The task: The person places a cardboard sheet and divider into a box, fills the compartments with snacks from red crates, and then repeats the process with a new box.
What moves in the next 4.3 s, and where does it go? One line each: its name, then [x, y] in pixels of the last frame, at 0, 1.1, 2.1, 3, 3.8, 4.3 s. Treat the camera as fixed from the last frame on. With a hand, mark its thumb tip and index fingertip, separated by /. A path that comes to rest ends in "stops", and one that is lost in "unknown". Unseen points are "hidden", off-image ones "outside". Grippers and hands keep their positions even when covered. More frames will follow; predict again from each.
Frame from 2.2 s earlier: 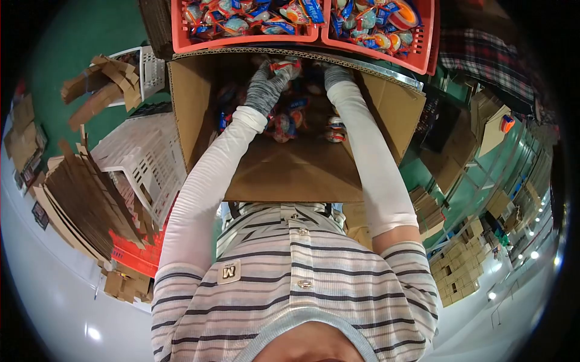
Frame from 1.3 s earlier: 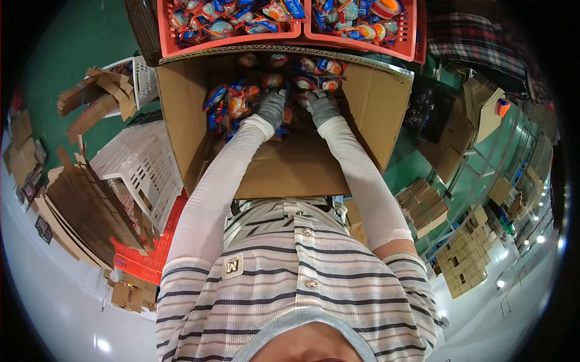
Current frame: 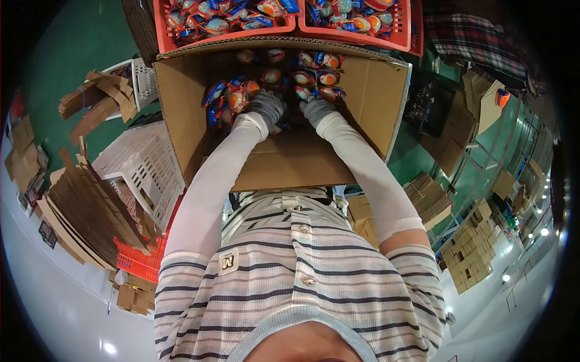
left hand: [276, 115]/[279, 105] [272, 127]/[279, 118] [278, 108]/[283, 100] [276, 117]/[279, 103] [283, 95]/[281, 87] [284, 91]/[284, 79]
right hand: [305, 110]/[304, 102] [305, 120]/[301, 113] [303, 125]/[300, 122] [300, 115]/[296, 110] [280, 75]/[279, 71] [268, 75]/[273, 72]

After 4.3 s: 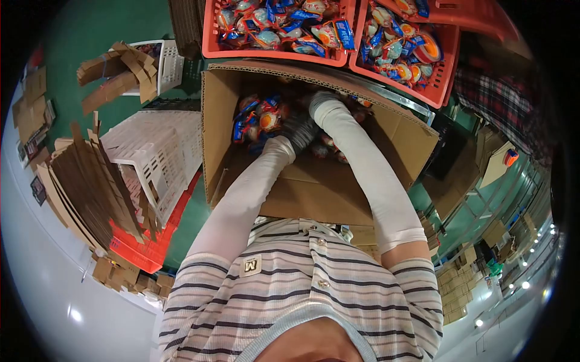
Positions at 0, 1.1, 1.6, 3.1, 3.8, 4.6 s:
left hand: [316, 120]/[318, 108] [265, 125]/[255, 110] [267, 118]/[253, 111] [284, 139]/[294, 121] [282, 132]/[284, 123] [273, 141]/[269, 127]
right hand: [304, 100]/[308, 97] [278, 112]/[280, 95] [276, 91]/[280, 80] [310, 137]/[310, 125] [315, 140]/[313, 135] [296, 144]/[296, 135]

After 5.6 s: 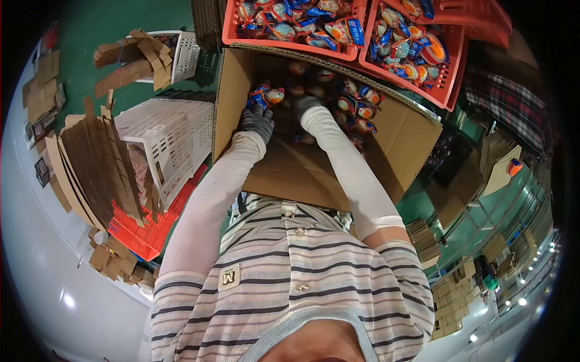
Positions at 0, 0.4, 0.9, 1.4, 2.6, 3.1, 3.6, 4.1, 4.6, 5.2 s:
left hand: [268, 124]/[265, 113] [270, 118]/[259, 105] [270, 130]/[265, 118] [281, 116]/[280, 117] [266, 83]/[268, 70] [264, 83]/[269, 68] [257, 84]/[259, 70] [262, 84]/[262, 71] [263, 87]/[265, 74] [270, 147]/[269, 143]
right hand: [287, 103]/[291, 95] [273, 109]/[269, 89] [279, 121]/[279, 114] [276, 136]/[270, 121] [272, 136]/[271, 122] [254, 121]/[258, 110] [249, 112]/[243, 113] [240, 126]/[241, 110] [246, 126]/[245, 115] [270, 103]/[265, 88]

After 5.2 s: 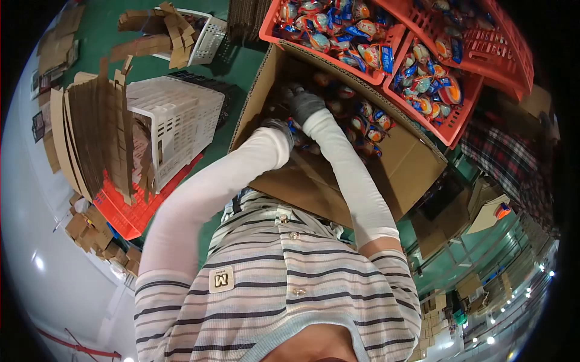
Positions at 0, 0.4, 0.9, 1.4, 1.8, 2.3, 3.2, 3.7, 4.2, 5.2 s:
orange egg snack packet with blue label: [375, 56] [375, 56] [375, 56] [375, 56] [372, 54] [359, 81] hidden hidden hidden hidden
egg snack packet with blue label: [288, 93] [285, 98] [276, 99] hidden hidden hidden hidden hidden hidden hidden
left hand: [279, 150]/[279, 146] [281, 138]/[276, 132] [274, 147]/[273, 144] [277, 131]/[277, 129] [298, 115]/[297, 97] [282, 135]/[278, 131] [294, 118]/[287, 98] [293, 105]/[292, 86] [291, 102]/[293, 91] [300, 116]/[293, 100]
right hand: [289, 107]/[287, 92] [289, 104]/[294, 92] [274, 111]/[276, 108] [294, 122]/[295, 118] [374, 55]/[380, 35] [365, 78]/[370, 65] [329, 67]/[330, 56] [361, 54]/[365, 44] [355, 63]/[357, 48] [284, 73]/[283, 66]

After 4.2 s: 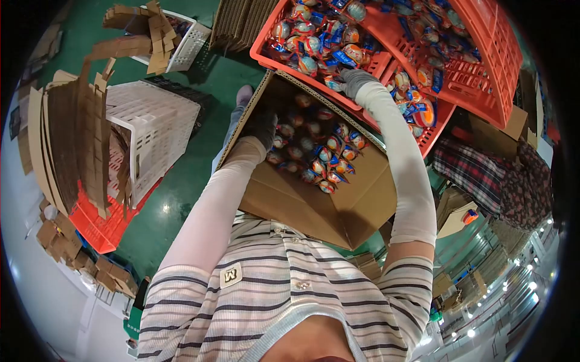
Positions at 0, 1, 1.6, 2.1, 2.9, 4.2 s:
egg snack packet with blue label: [307, 65] [307, 65] [307, 65] [306, 64] [296, 137] hidden
left hand: [274, 122]/[275, 111] [281, 135]/[273, 119] [283, 139]/[273, 127] [284, 126]/[276, 105] [283, 131]/[277, 109] [70, 156]/[60, 151]
right hand: [340, 89]/[342, 73] [268, 91]/[268, 84] [267, 110]/[268, 104] [297, 64]/[311, 67] [301, 141]/[302, 125] [308, 158]/[308, 144]

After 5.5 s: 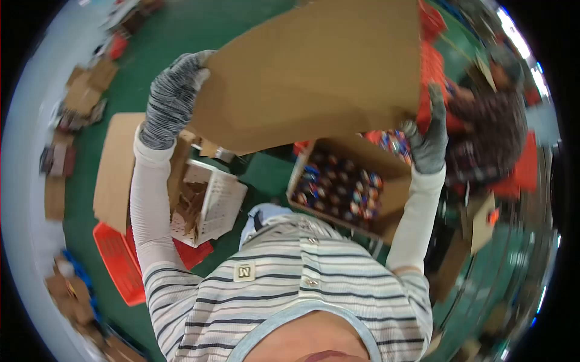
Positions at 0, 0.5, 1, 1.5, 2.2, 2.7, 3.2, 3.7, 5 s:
flat cardboard sheet: [313, 77] [394, 189] [352, 188] [345, 188] [343, 188] [356, 190] stops
left hand: [202, 72]/[207, 54] [374, 207]/[394, 186] [330, 203]/[344, 182] [329, 194]/[339, 171] [324, 175]/[321, 164] [349, 182]/[345, 175] [174, 209]/[171, 206] [174, 213]/[163, 204] [152, 220]/[147, 213]
right hand: [402, 124]/[435, 94] [423, 222]/[428, 215] [369, 211]/[372, 185] [365, 199]/[365, 174] [357, 202]/[358, 173] [354, 214]/[350, 187] [357, 189]/[361, 181] [354, 197]/[356, 189] [359, 175]/[359, 162]

